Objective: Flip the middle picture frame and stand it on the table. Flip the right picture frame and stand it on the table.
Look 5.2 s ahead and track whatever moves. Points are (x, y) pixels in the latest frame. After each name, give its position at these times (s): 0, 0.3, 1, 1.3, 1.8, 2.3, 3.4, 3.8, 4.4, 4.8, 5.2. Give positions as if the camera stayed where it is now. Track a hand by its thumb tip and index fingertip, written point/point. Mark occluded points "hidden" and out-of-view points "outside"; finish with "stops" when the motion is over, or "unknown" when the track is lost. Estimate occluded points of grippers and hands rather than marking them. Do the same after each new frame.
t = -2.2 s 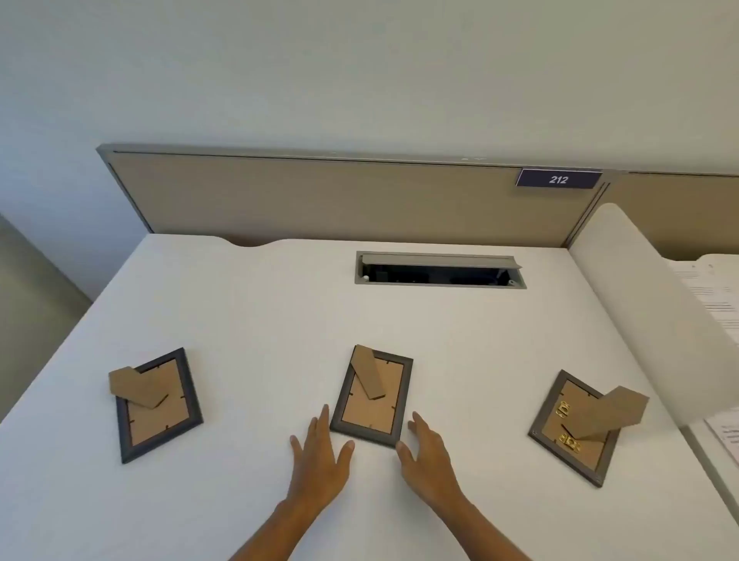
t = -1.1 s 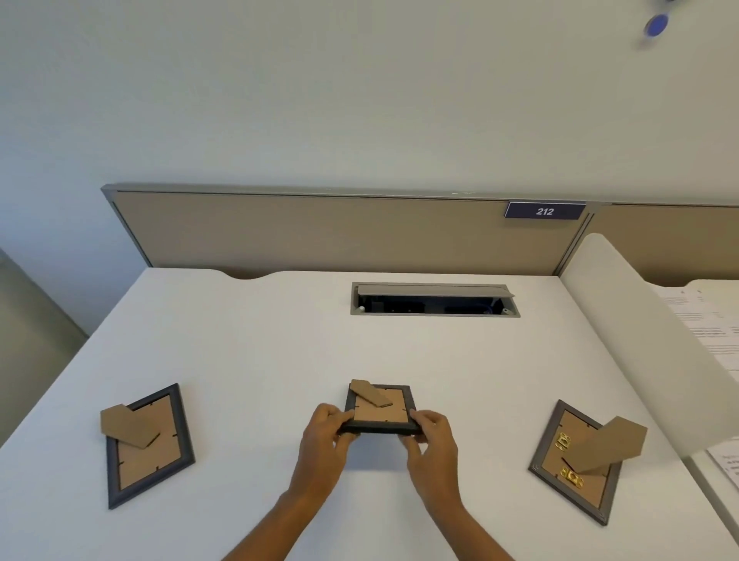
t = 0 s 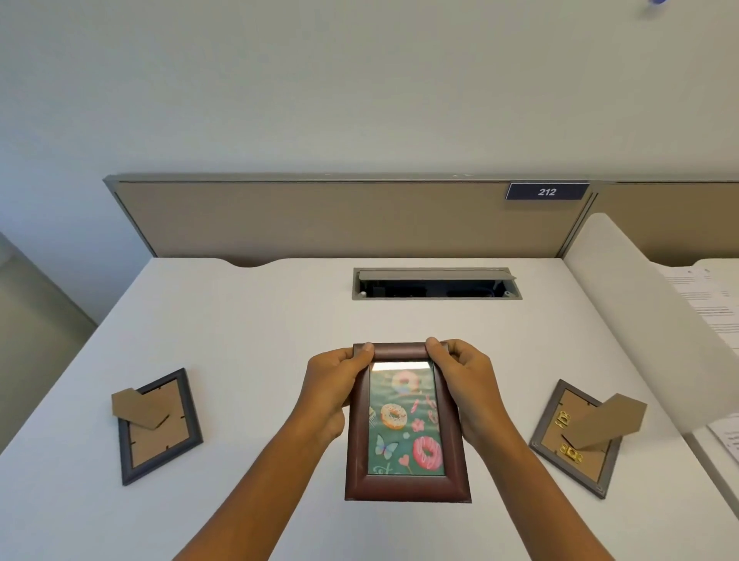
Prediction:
brown picture frame with donut print: (406, 421) (410, 422) (427, 429) (430, 425) (436, 420) (438, 411) (446, 407) stops
left hand: (371, 341)/(376, 353) (373, 345)/(379, 352) (398, 369)/(404, 361) (402, 371)/(409, 364) (409, 369)/(414, 358) (416, 365)/(420, 353) (421, 368)/(398, 354) (490, 375)/(463, 326) (561, 453)/(539, 408) (563, 466)/(534, 425) (565, 469)/(543, 426)
right hand: (430, 341)/(432, 366) (432, 341)/(436, 366) (485, 372)/(434, 393) (490, 378)/(440, 389) (483, 382)/(447, 396) (480, 380)/(452, 392) (489, 393)/(468, 393) (510, 410)/(525, 380) (578, 461)/(608, 433) (572, 481)/(597, 464) (579, 479)/(600, 460)

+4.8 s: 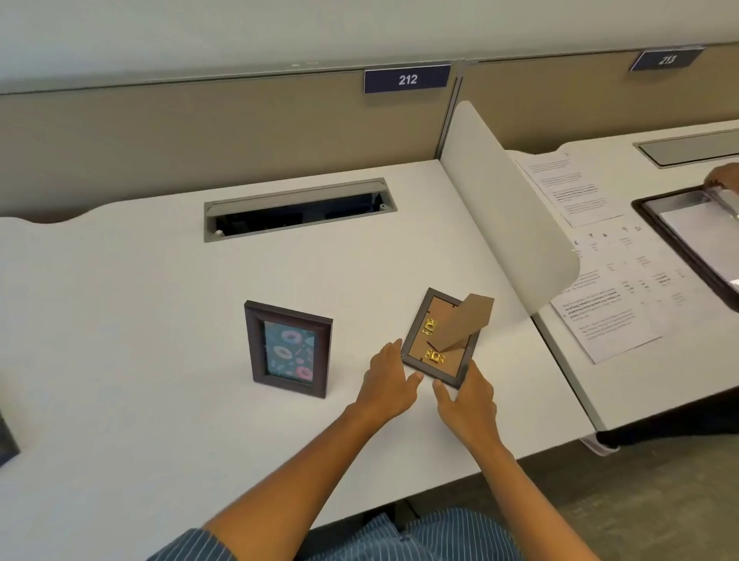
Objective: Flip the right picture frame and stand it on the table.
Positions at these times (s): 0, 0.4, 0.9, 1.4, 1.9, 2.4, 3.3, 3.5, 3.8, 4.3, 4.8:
black picture frame with flowerpot print: (443, 338) (442, 337) (441, 331) (443, 336) (443, 360) (459, 363) (451, 334) (443, 330) (439, 322) (441, 319) (446, 315)
left hand: (421, 372)/(399, 338) (425, 374)/(408, 338) (413, 356)/(409, 328) (433, 304)/(425, 296) (424, 289)/(427, 293) (441, 310)/(436, 301) (428, 315)/(432, 300) (427, 295)/(431, 274) (425, 278)/(427, 260) (425, 278)/(425, 261) (429, 266)/(395, 225)
right hand: (433, 382)/(457, 360) (439, 379)/(458, 356) (455, 374)/(463, 354) (479, 327)/(485, 328) (497, 293)/(481, 315) (513, 294)/(491, 310) (492, 313)/(466, 306) (501, 296)/(460, 306) (490, 291)/(457, 299) (488, 290)/(462, 296) (468, 298)/(513, 278)

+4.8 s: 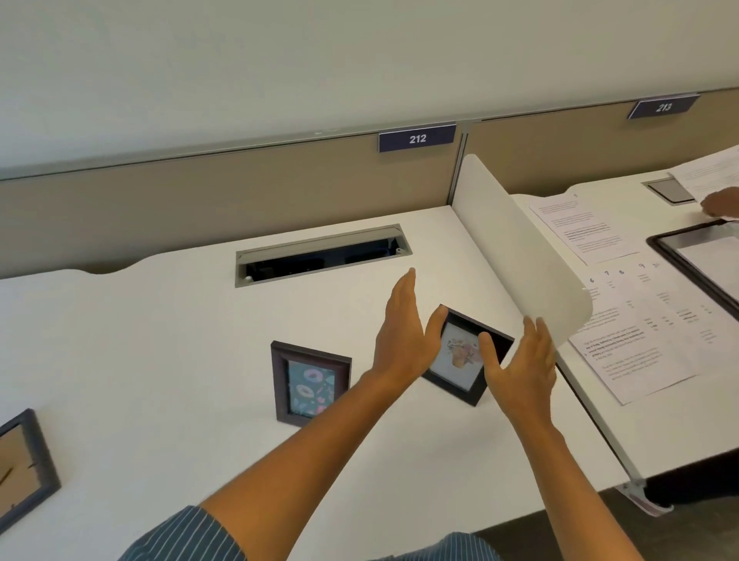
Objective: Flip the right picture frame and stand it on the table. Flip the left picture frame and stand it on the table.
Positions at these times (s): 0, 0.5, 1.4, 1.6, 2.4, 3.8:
black picture frame with birthday print: (20, 468) (20, 468) (20, 468) (20, 468) (20, 468) outside
left hand: (442, 308)/(409, 271) (303, 305)/(271, 263) (16, 433)/outside outside outside outside
right hand: (482, 338)/(525, 319) (395, 313)/(424, 269) (148, 343)/(156, 294) (102, 374)/(109, 327) (24, 493)/(49, 439) outside

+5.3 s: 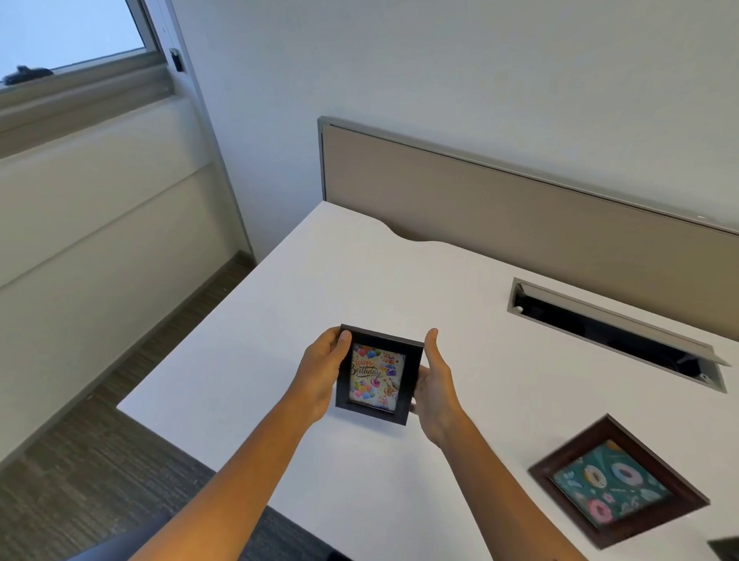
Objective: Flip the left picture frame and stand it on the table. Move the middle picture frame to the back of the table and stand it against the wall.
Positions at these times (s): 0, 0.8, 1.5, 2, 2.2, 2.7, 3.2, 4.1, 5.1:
brown picture frame with donut print: (613, 481) (613, 481) (613, 481) (613, 481) (613, 481) (613, 481) (612, 486) (612, 465) (520, 296)
left hand: (345, 334)/(357, 335) (358, 332)/(368, 332) (361, 331)/(362, 330) (421, 343)/(384, 306) (478, 355)/(442, 305) (591, 400)/(568, 377) (611, 412)/(585, 425) (573, 436)/(593, 437) (493, 275)/(496, 267)
right hand: (433, 329)/(384, 354) (432, 331)/(392, 357) (440, 333)/(394, 365) (467, 373)/(481, 347) (504, 378)/(516, 350) (638, 422)/(651, 403) (738, 482)/(655, 478) (697, 471)/(628, 462) (572, 240)/(539, 263)

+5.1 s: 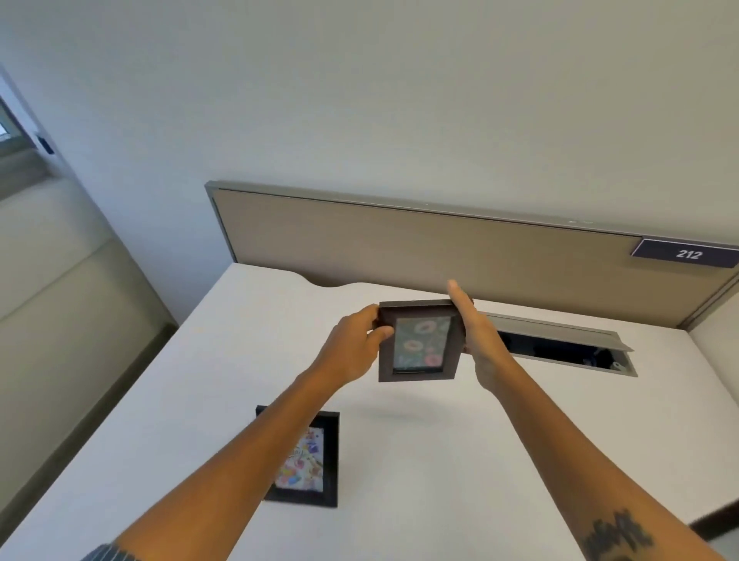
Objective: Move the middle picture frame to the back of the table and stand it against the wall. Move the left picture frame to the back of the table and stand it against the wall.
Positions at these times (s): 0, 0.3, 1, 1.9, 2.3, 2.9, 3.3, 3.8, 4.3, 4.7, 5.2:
brown picture frame with donut print: (420, 341) (342, 301) (243, 277) stops
black picture frame with birthday print: (300, 458) (300, 458) (300, 458) (300, 458) (300, 458) (300, 458) (300, 458) (297, 462) (297, 460) (307, 442) (364, 393)
left hand: (387, 327)/(390, 316) (310, 285)/(313, 278) (215, 267)/(216, 265) (211, 262)/(198, 258) (227, 307)/(198, 284) (221, 383)/(202, 363) (243, 429)/(247, 420) (249, 446)/(262, 436) (256, 443)/(267, 448) (268, 423)/(277, 427) (326, 376)/(332, 381)
right hand: (445, 283)/(432, 303) (356, 245)/(349, 268) (245, 231)/(246, 258) (253, 234)/(251, 258) (294, 298)/(305, 278) (340, 351)/(350, 326) (343, 399)/(346, 392) (339, 401)/(312, 429) (327, 407)/(303, 440) (342, 392)/(314, 421) (400, 347)/(374, 369)

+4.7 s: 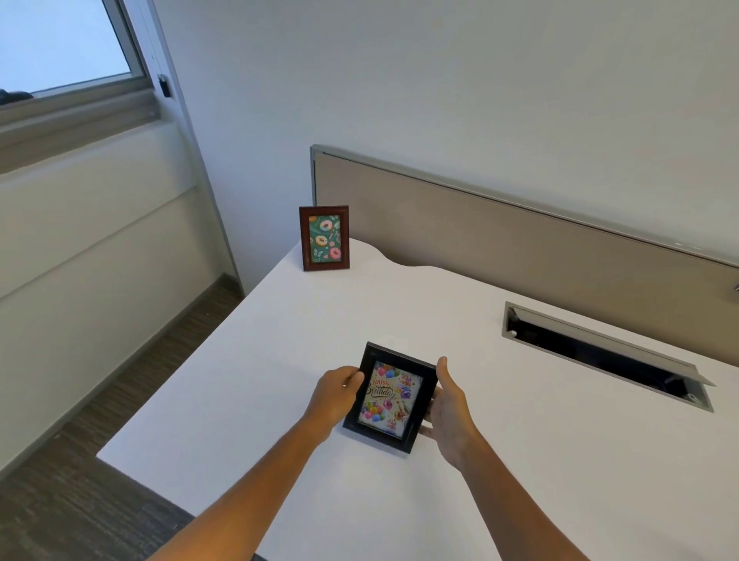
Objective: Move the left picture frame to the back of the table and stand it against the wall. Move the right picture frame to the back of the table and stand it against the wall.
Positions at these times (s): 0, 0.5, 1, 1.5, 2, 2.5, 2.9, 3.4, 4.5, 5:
black picture frame with birthday print: (390, 398) (446, 366) (488, 307) (488, 292) stops
left hand: (359, 373)/(363, 379) (414, 343)/(419, 349) (463, 287)/(460, 293) (467, 271)/(463, 278) (467, 273)/(462, 280) (466, 276)/(461, 283) (465, 284)/(448, 275) (485, 338)/(464, 302) (692, 478)/(662, 418) outside
right hand: (439, 358)/(401, 380) (495, 329)/(460, 346) (532, 273)/(502, 289) (528, 262)/(504, 275) (525, 264)/(503, 278) (524, 265)/(500, 281) (521, 282)/(525, 285) (534, 345)/(550, 323) outside outside

